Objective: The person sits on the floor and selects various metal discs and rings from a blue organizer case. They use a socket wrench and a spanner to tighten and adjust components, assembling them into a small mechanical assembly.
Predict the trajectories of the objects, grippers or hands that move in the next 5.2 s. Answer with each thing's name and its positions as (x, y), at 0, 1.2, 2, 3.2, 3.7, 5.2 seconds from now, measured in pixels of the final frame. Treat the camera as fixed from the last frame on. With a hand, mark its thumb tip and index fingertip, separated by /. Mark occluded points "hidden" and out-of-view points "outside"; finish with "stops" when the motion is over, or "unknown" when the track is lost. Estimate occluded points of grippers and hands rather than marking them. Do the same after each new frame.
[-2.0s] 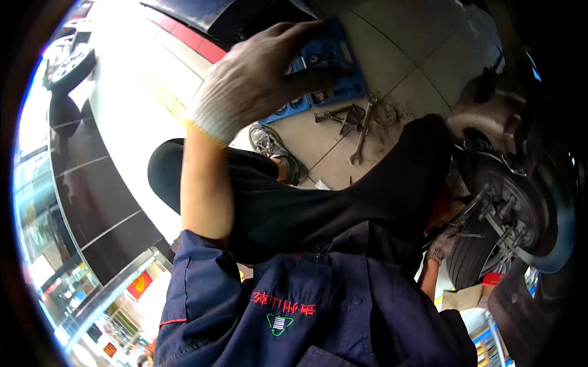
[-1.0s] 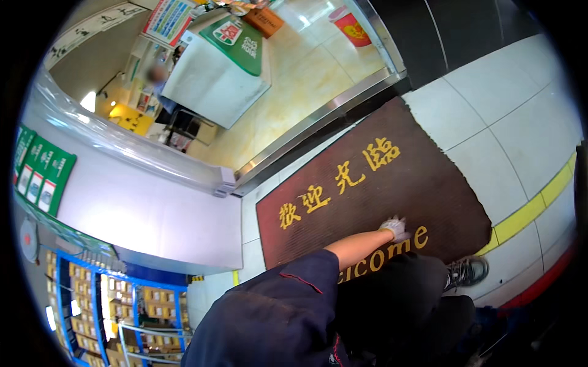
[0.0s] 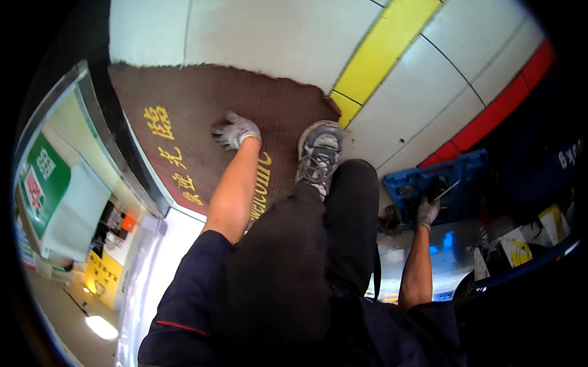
blue plastic organizer case: (436, 190) (436, 190) (436, 190) (423, 121) (406, 105) (406, 105)
green-handled screwdriver: (439, 197) (377, 220) hidden hidden hidden hidden
black-handled ratchet wrench: hidden (372, 267) (335, 231) (351, 231) (355, 229) (356, 238)
metal band ring wrench: (404, 110) (404, 110) (404, 110) (404, 110) (383, 72) (376, 75)
left hand: (227, 114)/(213, 133) (285, 45)/(280, 44) outside (403, 69)/(413, 51) (386, 147)/(410, 135) (372, 128)/(368, 111)
right hand: (425, 194)/(435, 187) (378, 214)/(385, 213) (344, 190)/(355, 193) (346, 193)/(354, 205) (352, 202)/(357, 206) (349, 203)/(355, 214)

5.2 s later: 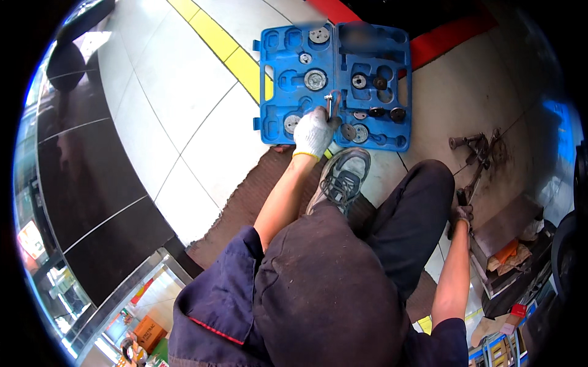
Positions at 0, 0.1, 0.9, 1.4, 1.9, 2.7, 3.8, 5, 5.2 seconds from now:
metal band ring wrench: (333, 106) (334, 107) (439, 151) stops
small black adapter disc: (376, 112) (376, 112) (374, 111) (367, 71) (390, 40) hidden (345, 61) (375, 37) (378, 32)
left hand: (338, 122)/(324, 118) (337, 120)/(325, 122) (373, 119)/(377, 108) (370, 75)/(370, 64) (393, 45)/(394, 39) (399, 56)/(401, 33) (346, 63)/(344, 56) (382, 45)/(377, 40) (377, 31)/(370, 30)

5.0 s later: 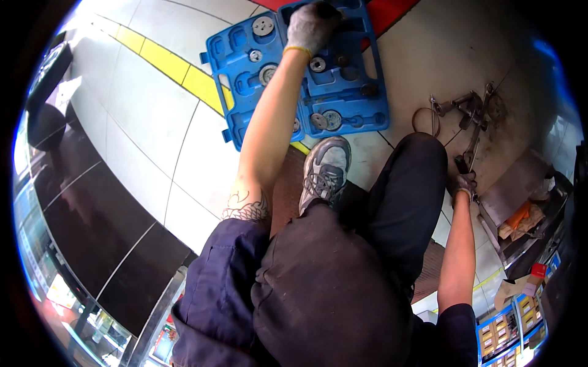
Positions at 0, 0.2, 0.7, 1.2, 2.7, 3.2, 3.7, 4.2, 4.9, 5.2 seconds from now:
dark grey metal adapter disc: (368, 90) (368, 90) (368, 90) (368, 90) (302, 81) (224, 94) (250, 109) (237, 133) (248, 137) (247, 136)
left hand: (338, 17)/(332, 13) (330, 3)/(323, 4) (338, 5)/(332, 9) (338, 32)/(334, 20) (303, 78)/(303, 77) (221, 92)/(223, 93) (248, 107)/(248, 105) (237, 128)/(234, 128) (248, 135)/(242, 134) (248, 135)/(241, 131)

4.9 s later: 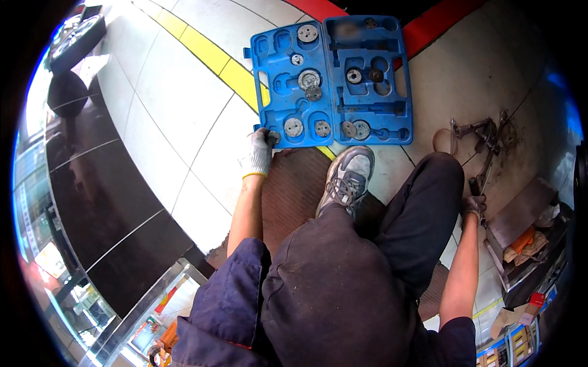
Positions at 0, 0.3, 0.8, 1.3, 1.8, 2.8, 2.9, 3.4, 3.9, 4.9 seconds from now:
blue plastic organizer case: (331, 82) (331, 82) (331, 82) (331, 82) (331, 82) (331, 82) (331, 82) (330, 85) (365, 80) (375, 79)
brownish metal adapter disc: (348, 129) (348, 129) (348, 129) (348, 129) (348, 130) (348, 132) (338, 125) hidden hidden (305, 35)
left hand: (274, 135)/(267, 134) (274, 136)/(266, 130) (279, 137)/(273, 136) (323, 120)/(316, 118) (391, 127)/(386, 116) (352, 134)/(348, 125) (341, 123)/(334, 117) (255, 72)/(247, 77) (286, 68)/(280, 71) (309, 41)/(307, 38)

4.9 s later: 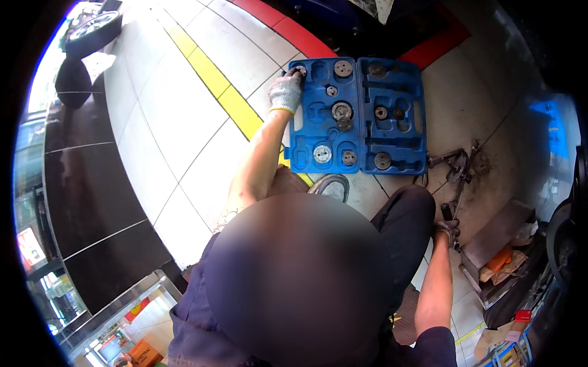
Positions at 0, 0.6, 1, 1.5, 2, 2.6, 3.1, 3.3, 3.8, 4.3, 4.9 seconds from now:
blue plastic organizer case: (357, 116) (361, 114) (357, 119) (357, 118) (358, 118) (355, 120) (354, 118) (346, 116) (323, 110) (310, 112) (292, 112)
brownish metal adapter disc: (300, 72) (299, 70) (298, 68) (302, 67) (306, 66) hidden hidden hidden (231, 135) stops
left hand: (304, 77)/(302, 74) (303, 66)/(303, 62) (309, 71)/(298, 70) (304, 76)/(298, 76) (298, 70)/(297, 62) (297, 77)/(303, 62) (292, 76)/(299, 64) (285, 81)/(289, 68) (252, 110)/(242, 99) (239, 128)/(242, 139) (270, 160)/(267, 165)

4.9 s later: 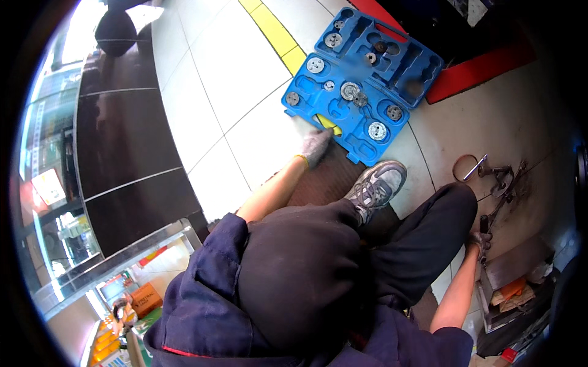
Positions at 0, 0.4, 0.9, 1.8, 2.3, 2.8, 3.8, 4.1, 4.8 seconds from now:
small silver adapter disc: (360, 99) (360, 99) (360, 99) (360, 99) (360, 99) (360, 99) (364, 101) (353, 91) (285, 96)
left hand: (330, 128)/(325, 133) (302, 100)/(287, 91) (298, 108)/(291, 96) (296, 92)/(286, 95) (305, 84)/(302, 79) (301, 80)/(291, 71) (359, 111)/(369, 96) (353, 106)/(360, 94) (292, 100)/(284, 93)
right hand: (475, 233)/(489, 237) (474, 237)/(490, 240) (472, 244)/(491, 247) (473, 237)/(491, 239) (472, 240)/(492, 238) (471, 241)/(492, 239) (472, 242)/(494, 241) (468, 238)/(493, 241) (477, 241)/(492, 242)

